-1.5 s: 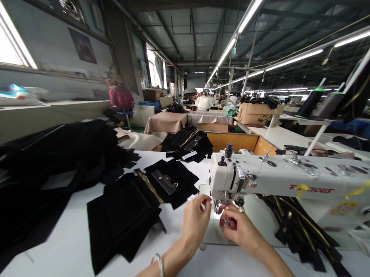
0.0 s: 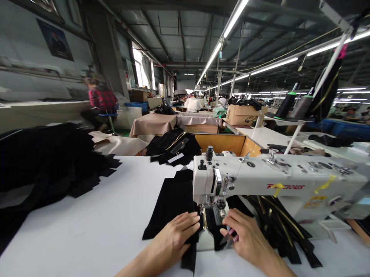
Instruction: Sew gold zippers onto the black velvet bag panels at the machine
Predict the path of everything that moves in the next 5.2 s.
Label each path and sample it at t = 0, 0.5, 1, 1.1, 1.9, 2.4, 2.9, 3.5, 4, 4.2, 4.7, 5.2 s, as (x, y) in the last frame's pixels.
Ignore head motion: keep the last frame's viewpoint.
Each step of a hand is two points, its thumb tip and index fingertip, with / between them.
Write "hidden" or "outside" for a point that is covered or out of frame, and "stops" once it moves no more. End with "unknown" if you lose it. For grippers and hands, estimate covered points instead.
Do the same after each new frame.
black velvet panel assembly with gold zipper: (194, 209) (193, 207) (192, 207) (192, 207) (191, 205) (192, 205) (192, 203) (191, 199) (191, 197) (191, 196) stops
pink thread snips: (231, 235) (228, 235) (227, 235) (227, 235) (220, 241) (221, 245) (220, 245) (219, 241) (221, 239) (221, 239) (220, 237) (224, 229)
left hand: (181, 245)/(202, 227) (181, 242)/(204, 224) (181, 240)/(204, 223) (182, 239)/(205, 223) (183, 239)/(203, 223) (187, 236)/(204, 229) (189, 235)/(206, 232) (193, 228)/(206, 226) (193, 226)/(205, 225) (194, 223)/(206, 220) (193, 222)/(206, 218) (190, 223)/(203, 216)
right hand: (226, 226)/(225, 231) (224, 226)/(217, 222) (224, 225)/(216, 220) (224, 224)/(216, 219) (224, 231)/(204, 221) (226, 237)/(205, 227) (224, 235)/(204, 227) (224, 234)/(203, 220) (225, 232)/(203, 218) (226, 232)/(203, 215) (227, 232)/(204, 214) (233, 224)/(216, 217)

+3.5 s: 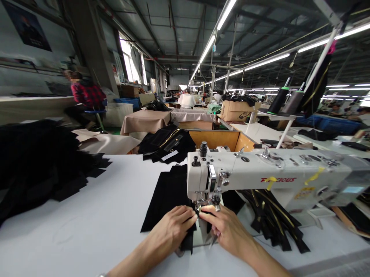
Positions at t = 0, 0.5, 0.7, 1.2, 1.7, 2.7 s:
black velvet panel assembly with gold zipper: (185, 196) (185, 195) (186, 194) (185, 192) (186, 191) (155, 187)
pink thread snips: (214, 235) (216, 234) (216, 233) (215, 232) (219, 224) (215, 223)
left hand: (188, 226)/(201, 222) (188, 223)/(200, 221) (189, 220)/(201, 217) (188, 220)/(201, 214) (185, 220)/(197, 213) (169, 208)/(172, 206)
right hand: (219, 228)/(198, 217) (220, 227)/(198, 215) (221, 226)/(198, 212) (221, 226)/(199, 210) (227, 218)/(211, 213) (224, 221)/(207, 215)

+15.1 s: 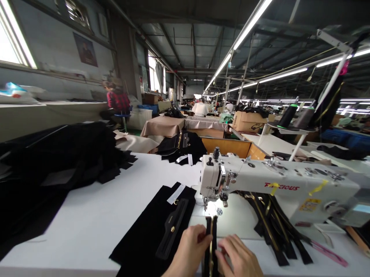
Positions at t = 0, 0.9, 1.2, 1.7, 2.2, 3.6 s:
black velvet panel with leather tab and white label: (159, 229) (174, 224) (180, 220) (180, 218) (179, 219) (179, 213)
gold zipper on black tape: (211, 245) (207, 238) (210, 236) (209, 235) (208, 235) (208, 231)
left hand: (211, 236)/(201, 246) (187, 234)/(197, 224) (199, 227)/(209, 215) (196, 228)/(208, 214) (197, 229)/(208, 214) (199, 223)/(210, 212)
right hand: (220, 250)/(218, 254) (216, 237)/(205, 225) (218, 237)/(207, 227) (218, 238)/(207, 224) (217, 237)/(207, 224) (217, 228)/(207, 212)

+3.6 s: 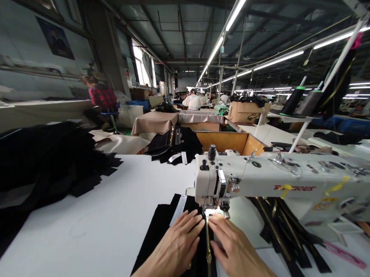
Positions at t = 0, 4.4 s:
black velvet panel with leather tab and white label: (169, 235) (172, 242)
left hand: (197, 238)/(209, 223) outside/(212, 268)
right hand: (219, 242)/(206, 224) (213, 247)/(203, 242)

